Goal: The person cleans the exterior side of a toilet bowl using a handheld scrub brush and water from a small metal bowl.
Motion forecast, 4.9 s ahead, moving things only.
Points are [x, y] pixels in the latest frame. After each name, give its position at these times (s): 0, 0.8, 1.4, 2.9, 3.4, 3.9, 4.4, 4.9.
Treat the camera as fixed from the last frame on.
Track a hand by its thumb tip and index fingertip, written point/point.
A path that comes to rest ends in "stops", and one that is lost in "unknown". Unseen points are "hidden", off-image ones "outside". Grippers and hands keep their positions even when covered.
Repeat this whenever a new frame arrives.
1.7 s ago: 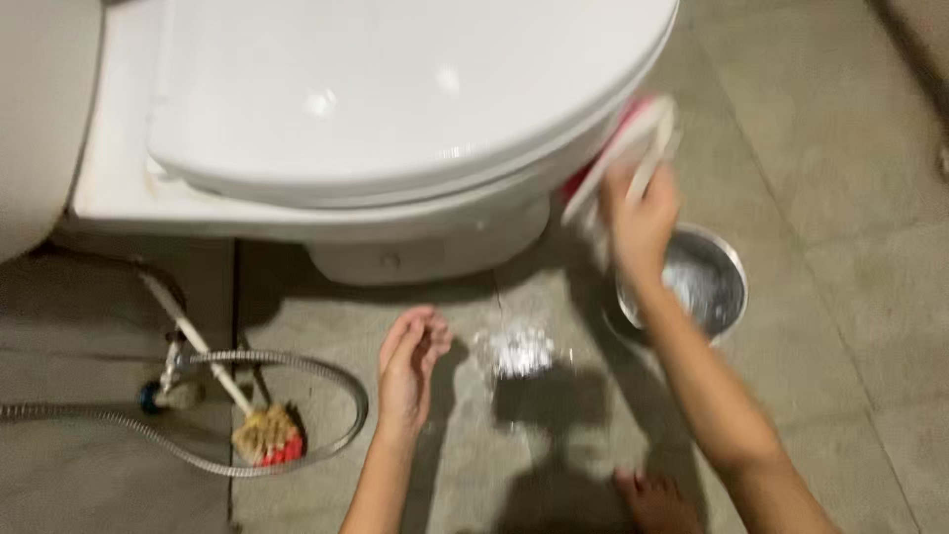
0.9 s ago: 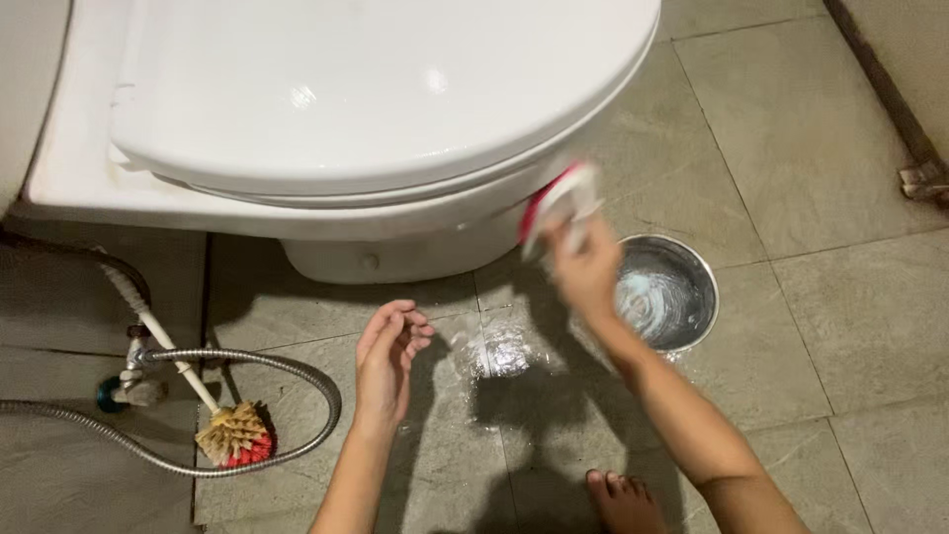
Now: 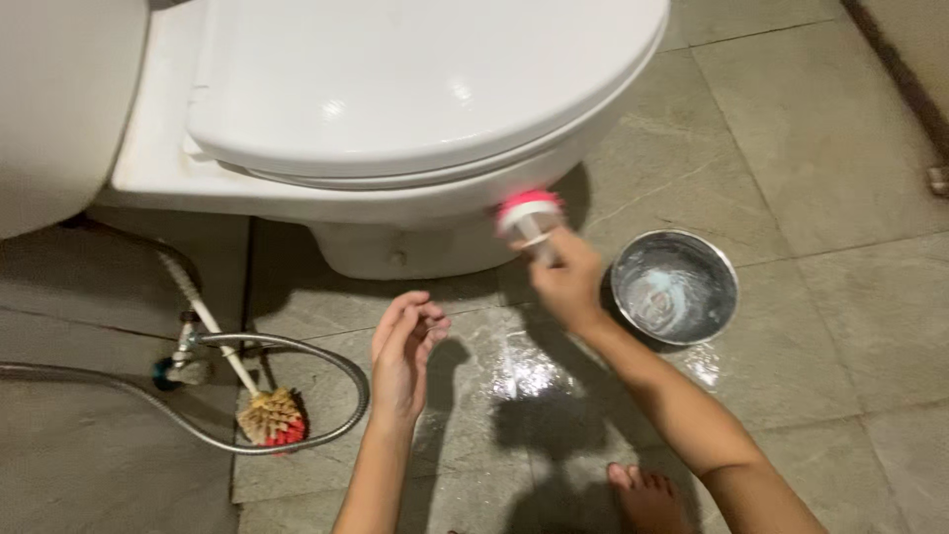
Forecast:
white scrub brush with pink bristles: [529, 217] [559, 196] [604, 173] [607, 166] [617, 154] [545, 226] [563, 195] [533, 199]
left hand: [409, 310]/[423, 300] [415, 297]/[429, 289] [443, 294]/[457, 287] [444, 289]/[458, 282] [444, 288]/[458, 280] [446, 295]/[460, 285] [455, 295]/[467, 287] [442, 301]/[456, 292]
right hand: [537, 244]/[545, 248] [548, 222]/[554, 220] [600, 176]/[602, 188] [611, 167]/[607, 166] [618, 160]/[615, 169] [554, 223]/[561, 235] [562, 206]/[567, 215] [548, 235]/[539, 233]

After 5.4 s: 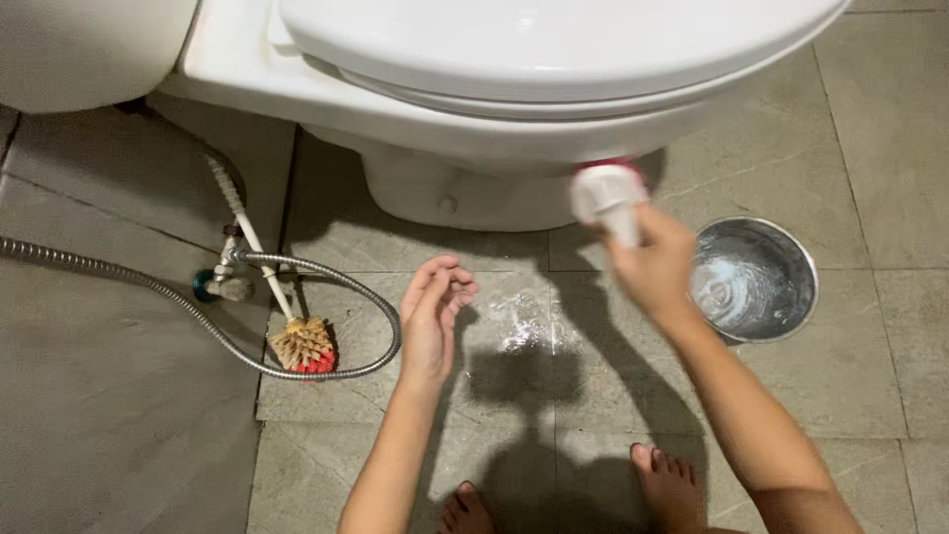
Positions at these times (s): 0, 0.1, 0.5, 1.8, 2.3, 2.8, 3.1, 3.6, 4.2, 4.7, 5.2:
white scrub brush with pink bristles: [608, 190] [617, 189] [614, 199] [576, 198] [598, 202] [551, 216] [689, 184] [465, 223] [418, 164] [404, 140] [427, 162]
left hand: [442, 272]/[454, 262] [438, 266]/[451, 257] [424, 276]/[433, 266] [541, 221]/[543, 218] [563, 235]/[563, 227] [517, 240]/[506, 253] [675, 227]/[663, 219] [417, 228]/[414, 237] [392, 161]/[391, 145] [370, 121]/[364, 114] [408, 154]/[377, 140]
right hand: [605, 222]/[601, 220] [597, 221]/[605, 222] [591, 230]/[596, 230] [592, 223]/[599, 222] [631, 209]/[646, 220] [579, 227]/[602, 239] [725, 191]/[735, 208] [482, 240]/[504, 248] [460, 267]/[452, 236] [518, 298]/[521, 260] [500, 271]/[496, 236]

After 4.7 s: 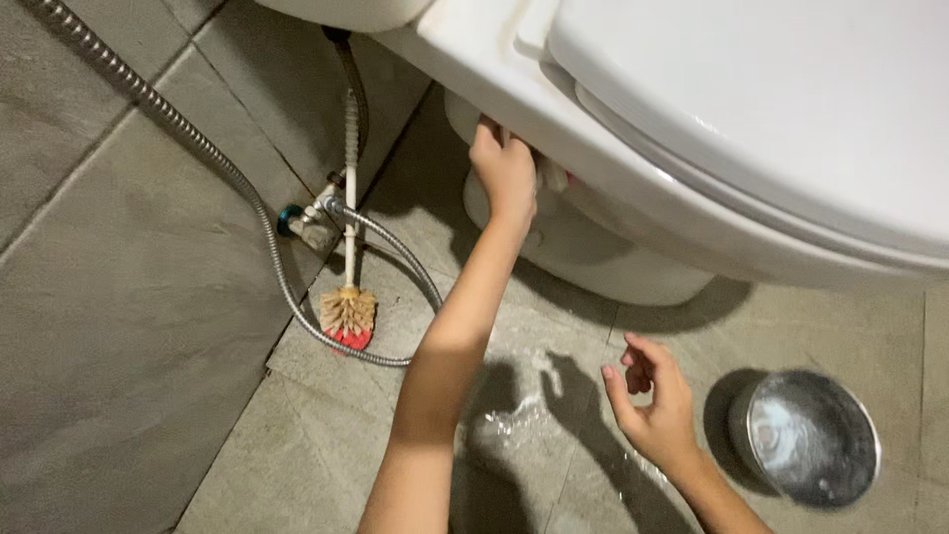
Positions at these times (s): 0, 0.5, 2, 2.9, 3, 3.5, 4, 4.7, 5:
white scrub brush with pink bristles: [543, 166] [551, 194] [564, 231] [497, 195] [529, 226] [548, 234] [517, 200] [609, 268] [659, 288]
left hand: [520, 135]/[516, 125] [538, 179]/[513, 153] [531, 218]/[525, 196] [476, 173]/[480, 155] [515, 208]/[494, 184] [530, 215]/[511, 193] [510, 187]/[485, 160] [576, 264]/[582, 245] [672, 285]/[656, 256]
right hand: [607, 370]/[630, 336] [607, 339]/[621, 305] [673, 376]/[682, 339] [706, 394]/[710, 360] [710, 389]/[715, 358] [685, 391]/[689, 354] [665, 393]/[668, 354] [867, 455]/[882, 430] [831, 435]/[840, 411]

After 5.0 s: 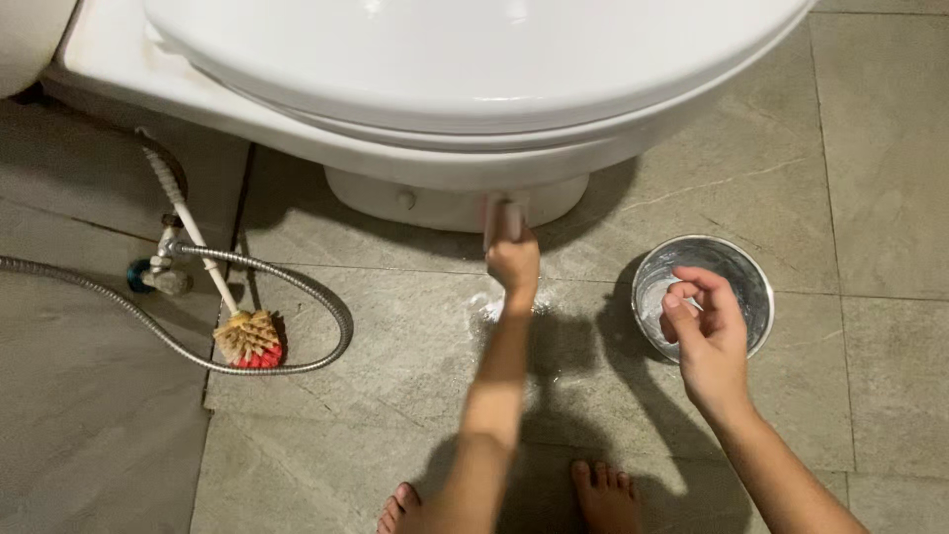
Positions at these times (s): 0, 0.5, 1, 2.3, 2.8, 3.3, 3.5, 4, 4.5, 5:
white scrub brush with pink bristles: [504, 218] [539, 211] [514, 227] [363, 215] [336, 162] [361, 165] [351, 152] [325, 118] [299, 84] [292, 111]
left hand: [514, 210]/[491, 188] [553, 234]/[566, 209] [538, 242]/[554, 224] [339, 215]/[339, 211] [297, 139]/[270, 114] [333, 150]/[311, 131] [247, 113]/[249, 98] [296, 134]/[275, 124] [306, 73]/[278, 59] [300, 115]/[256, 99]
right hand: [671, 300]/[679, 275] [660, 325]/[658, 295] [577, 259]/[580, 239] [607, 316]/[606, 300] [581, 311]/[579, 296] [574, 311]/[572, 299] [572, 322]/[569, 309] [592, 319]/[591, 308] [553, 303]/[551, 291] [417, 293]/[418, 275]

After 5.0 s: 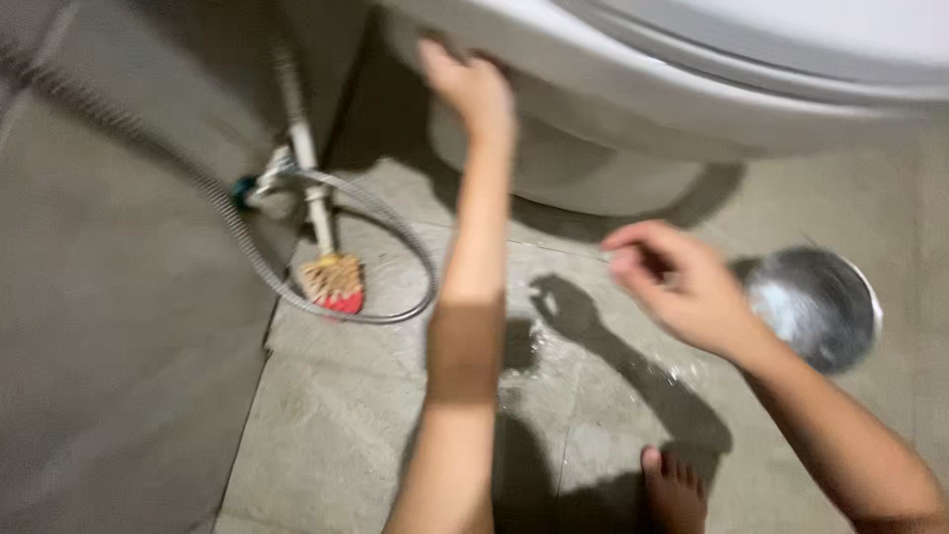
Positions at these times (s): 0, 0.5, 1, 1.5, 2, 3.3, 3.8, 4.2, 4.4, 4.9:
white scrub brush with pink bristles: [463, 53] [463, 124] [545, 195] [512, 168] [608, 201] hidden [469, 60] [487, 88] [426, 65] [383, 37]
left hand: [471, 59]/[431, 31] [453, 125]/[455, 96] [524, 187]/[526, 165] [497, 167]/[489, 138] [607, 196]/[580, 190] [484, 11]/[453, 2] [492, 48]/[457, 46] [508, 69]/[471, 71] [438, 47]/[402, 52] [380, 33]/[361, 22]
right hand: [615, 271]/[609, 252] [640, 319]/[629, 308] [739, 336]/[727, 329] [724, 337]/[713, 331] [698, 329]/[683, 320] [682, 318]/[674, 317] [705, 327]/[695, 327] [698, 330]/[688, 327] [709, 323]/[698, 324] [707, 332]/[699, 333]

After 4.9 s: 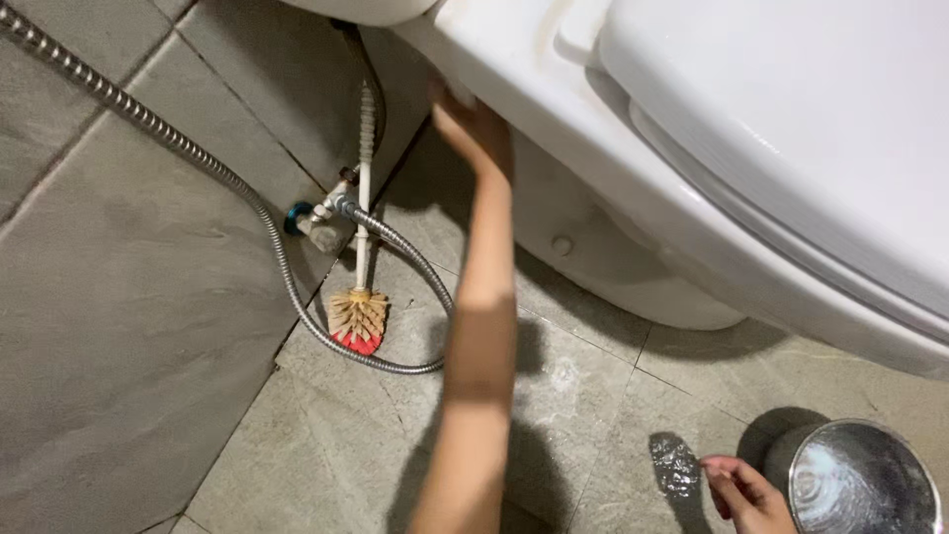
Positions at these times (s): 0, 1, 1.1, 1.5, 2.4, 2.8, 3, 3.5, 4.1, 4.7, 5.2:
white scrub brush with pink bristles: [458, 89] [521, 205] [560, 233] [611, 285] [599, 302] [581, 281] [593, 296] [549, 238] [666, 385] outside [765, 482]
small metal bowl: [862, 485] [862, 485] [862, 485] [862, 485] [862, 485] [862, 485] [862, 485] [862, 485] [862, 485] [862, 485] [813, 494]
left hand: [456, 87]/[441, 68] [541, 218]/[517, 201] [582, 245]/[571, 215] [609, 235]/[604, 205] [628, 275]/[607, 277] [632, 266]/[607, 262] [623, 265]/[607, 256] [593, 223]/[583, 228] [691, 376]/[681, 357] [842, 509]/[846, 497] [735, 469]/[737, 451]
right hand: [712, 474]/[703, 470] [687, 490]/[681, 485] [680, 485]/[672, 478] [678, 483]/[669, 476] [653, 501]/[644, 491] [646, 494]/[637, 483] [647, 495]/[636, 489] [665, 507]/[654, 495] outside/[716, 515] outside [776, 480]/[786, 474]

